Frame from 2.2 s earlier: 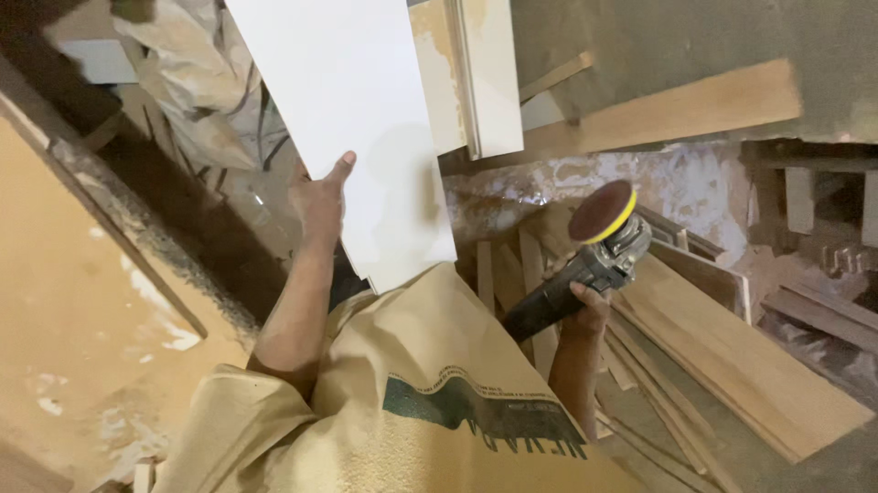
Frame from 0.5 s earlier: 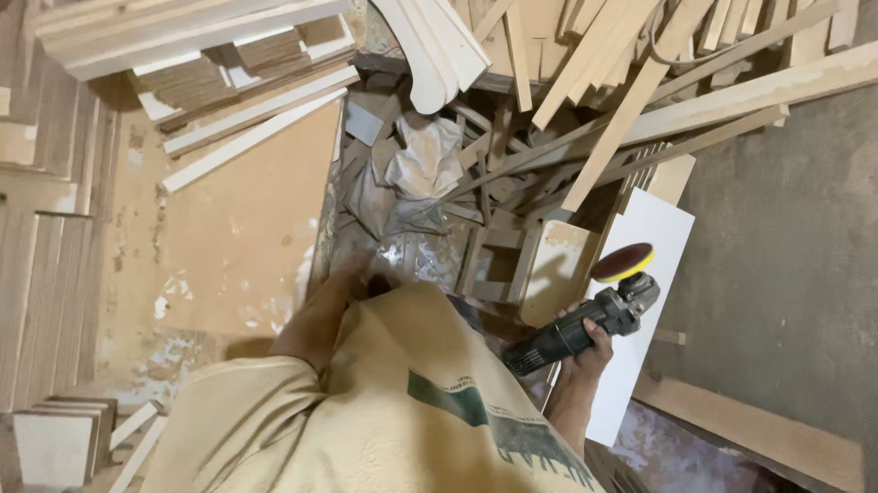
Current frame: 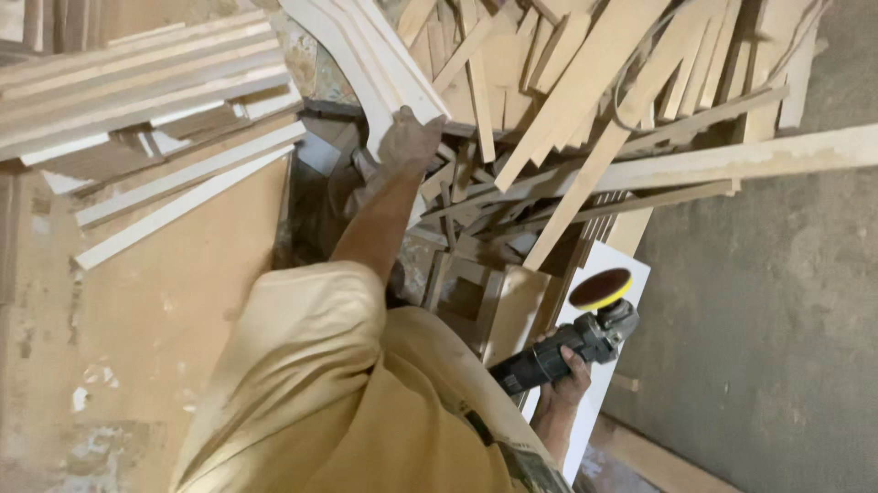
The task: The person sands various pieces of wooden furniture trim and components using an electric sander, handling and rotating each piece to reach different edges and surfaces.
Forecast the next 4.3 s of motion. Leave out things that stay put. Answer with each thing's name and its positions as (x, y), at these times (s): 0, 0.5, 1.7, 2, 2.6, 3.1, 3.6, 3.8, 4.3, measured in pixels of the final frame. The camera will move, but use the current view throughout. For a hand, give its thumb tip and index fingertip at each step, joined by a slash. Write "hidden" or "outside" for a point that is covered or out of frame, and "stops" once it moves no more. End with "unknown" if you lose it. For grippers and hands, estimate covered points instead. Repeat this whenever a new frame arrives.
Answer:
electric disc sander: (573, 342) (609, 301) (475, 383) (457, 390) (444, 370) (397, 338) (355, 345) (359, 349) (361, 355)
bunch of long white-faced wooden strips: (391, 48) (328, 25) (268, 363) (234, 381) (236, 300) (211, 354) (197, 368) (193, 375) (205, 373)
left hand: (439, 117)/(408, 118) (415, 87)/(373, 80) outside/(239, 457) outside (212, 449)/(184, 443) (204, 430)/(164, 437) outside outside (203, 442)/(133, 472)
right hand: (563, 351)/(568, 324) (602, 306)/(596, 290) (473, 398)/(462, 359) (457, 402)/(445, 363) (447, 387)/(433, 348) (400, 346)/(385, 324) (359, 354)/(345, 338) (358, 359)/(343, 336) (360, 364)/(339, 348)

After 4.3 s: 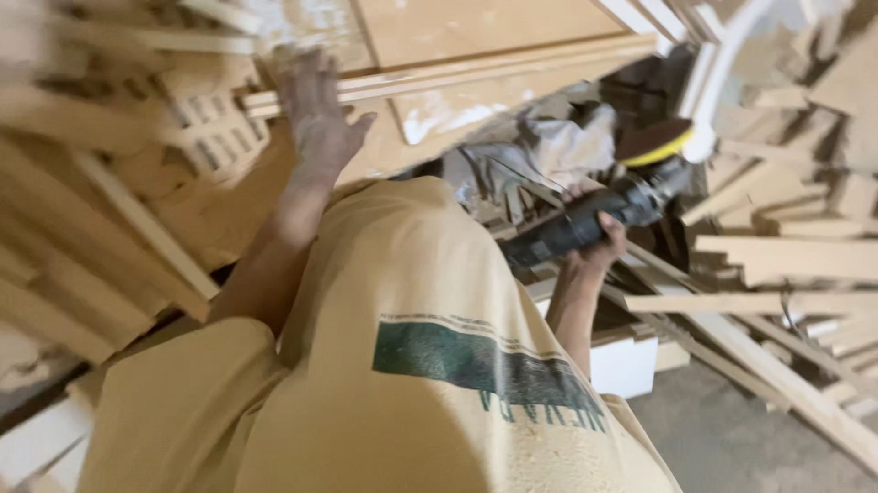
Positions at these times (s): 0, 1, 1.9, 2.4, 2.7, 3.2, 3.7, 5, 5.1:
electric disc sander: (604, 212) (631, 112) (603, 108) (561, 113) (561, 112) (625, 108) (650, 132) (511, 113) (548, 111)
bunch of long white-faced wooden strips: (453, 78) (381, 94) (391, 88) (394, 85) (396, 85) (376, 88) (458, 78) (472, 71) (472, 71)
left hand: (373, 111)/(325, 58) (371, 117)/(366, 88) (376, 106)/(370, 85) (357, 94)/(373, 81) (361, 97)/(375, 81) (367, 109)/(364, 84) (422, 91)/(428, 73) (353, 96)/(363, 74) (352, 98)/(363, 73)
right hand: (604, 216)/(585, 190) (604, 141)/(627, 122) (582, 140)/(600, 102) (557, 155)/(565, 107) (555, 149)/(563, 105) (595, 134)/(617, 114) (629, 144)/(644, 139) (517, 155)/(519, 105) (539, 149)/(549, 109)

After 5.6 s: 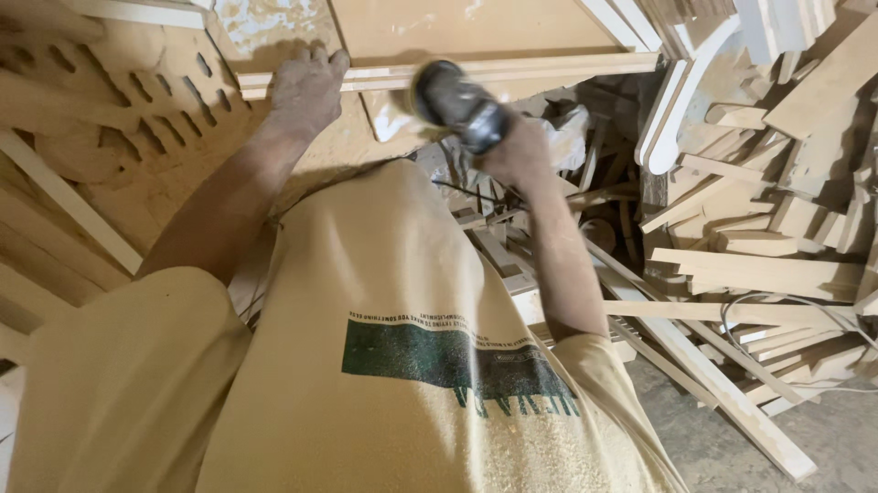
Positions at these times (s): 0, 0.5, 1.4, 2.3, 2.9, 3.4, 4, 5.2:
electric disc sander: (477, 126) (560, 136) (418, 123) (367, 113) (398, 116) (506, 131) (510, 205) (585, 239)
bunch of long white-faced wooden strips: (449, 73) (457, 74) (448, 72) (448, 73) (448, 77) (445, 72) (454, 70) (420, 82)
left hand: (317, 86)/(326, 67) (313, 100)/(299, 61) (287, 93)/(279, 72) (290, 101)/(277, 73) (296, 96)/(283, 66) (268, 93)/(262, 54) (241, 47)/(241, 52) (447, 88)/(459, 69)
right hand: (483, 171)/(488, 117) (539, 161)/(563, 137) (434, 168)/(432, 119) (383, 155)/(389, 107) (414, 161)/(420, 109) (488, 164)/(505, 144) (493, 209)/(505, 199) (563, 237)/(569, 238)

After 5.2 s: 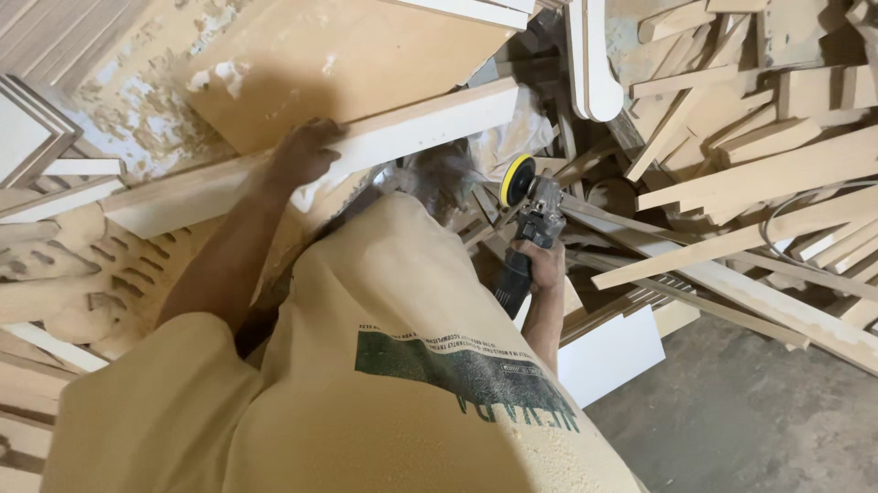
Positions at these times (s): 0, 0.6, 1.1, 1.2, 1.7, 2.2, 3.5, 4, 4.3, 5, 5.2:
electric disc sander: (531, 233) (521, 232) (517, 231) (516, 225) (523, 185) (539, 113) (496, 109) (560, 102) (515, 111) (333, 145) (385, 134)
bunch of long white-faced wooden strips: (318, 157) (321, 150) (317, 139) (314, 129) (292, 117) (281, 132) (293, 126) (277, 127) (274, 124) (298, 126) (296, 125)
left hand: (345, 151)/(348, 130) (348, 148)/(345, 120) (355, 149)/(351, 128) (349, 134)/(349, 109) (339, 113)/(335, 106) (326, 127)/(305, 99) (321, 129)/(308, 106) (320, 129)/(306, 98) (251, 152)/(223, 115) (232, 151)/(241, 130) (232, 151)/(242, 131)
right hand: (506, 240)/(516, 237) (499, 236)/(510, 230) (494, 235)/(506, 231) (496, 233)/(507, 227) (507, 201)/(516, 191) (523, 138)/(538, 119) (499, 150)/(503, 106) (547, 132)/(563, 116) (506, 143)/(519, 116) (364, 178)/(355, 135) (402, 177)/(396, 126)

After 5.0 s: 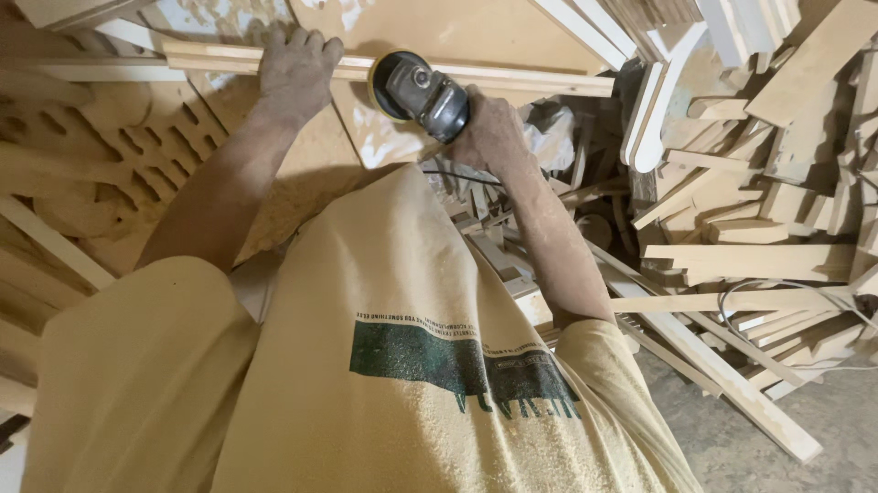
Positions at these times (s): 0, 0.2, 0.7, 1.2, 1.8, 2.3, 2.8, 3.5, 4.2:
electric disc sander: (439, 110) (494, 118) (599, 147) (518, 142) (401, 123) (505, 133) (526, 142) (348, 114) (476, 100)
bunch of long white-faced wooden strips: (391, 71) (389, 69) (409, 77) (454, 87) (453, 88) (460, 86) (454, 84) (458, 82) (451, 74)
left hand: (313, 71)/(329, 52) (313, 70)/(329, 53) (332, 70)/(339, 61) (363, 114)/(355, 65) (291, 97)/(299, 71) (294, 91)/(308, 75) (300, 110)/(277, 62) (317, 101)/(302, 75) (311, 96)/(283, 62)
right hand: (459, 153)/(464, 108) (497, 165)/(504, 114) (576, 173)/(593, 160) (506, 170)/(524, 143) (412, 167)/(422, 109) (495, 169)/(513, 132) (513, 175)/(526, 151) (376, 155)/(374, 104) (471, 148)/(482, 104)

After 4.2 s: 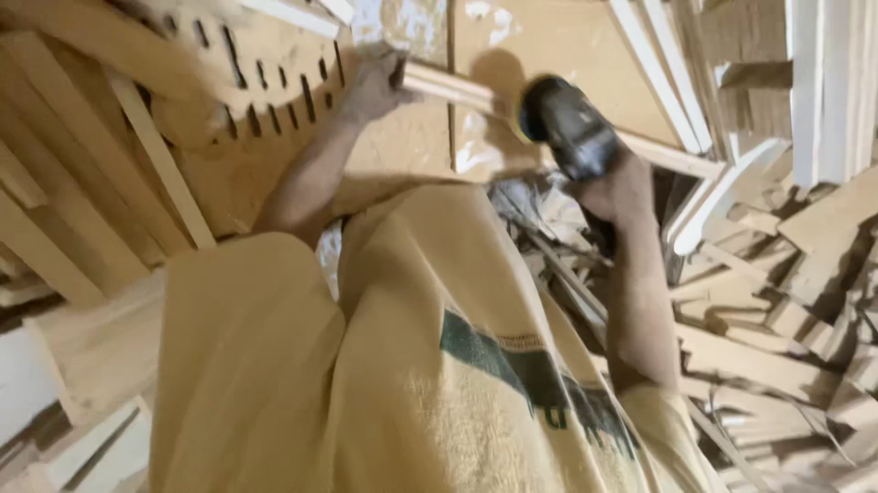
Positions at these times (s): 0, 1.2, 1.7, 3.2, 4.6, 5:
electric disc sander: (583, 148) (613, 272) (604, 318) (571, 337) (592, 288) (571, 279)
bunch of long white-faced wooden strips: (556, 118) (576, 128) (569, 127) (513, 118) (539, 140) (531, 141)
left hand: (425, 95)/(411, 57) (488, 117)/(491, 60) (584, 154)/(598, 120) (513, 148)/(529, 124) (542, 166)/(548, 150) (537, 163)/(541, 149)
right hand: (564, 187)/(585, 153) (591, 274)/(598, 271) (590, 312)/(592, 311) (565, 337)/(567, 326) (592, 284)/(587, 276) (571, 277)/(568, 266)

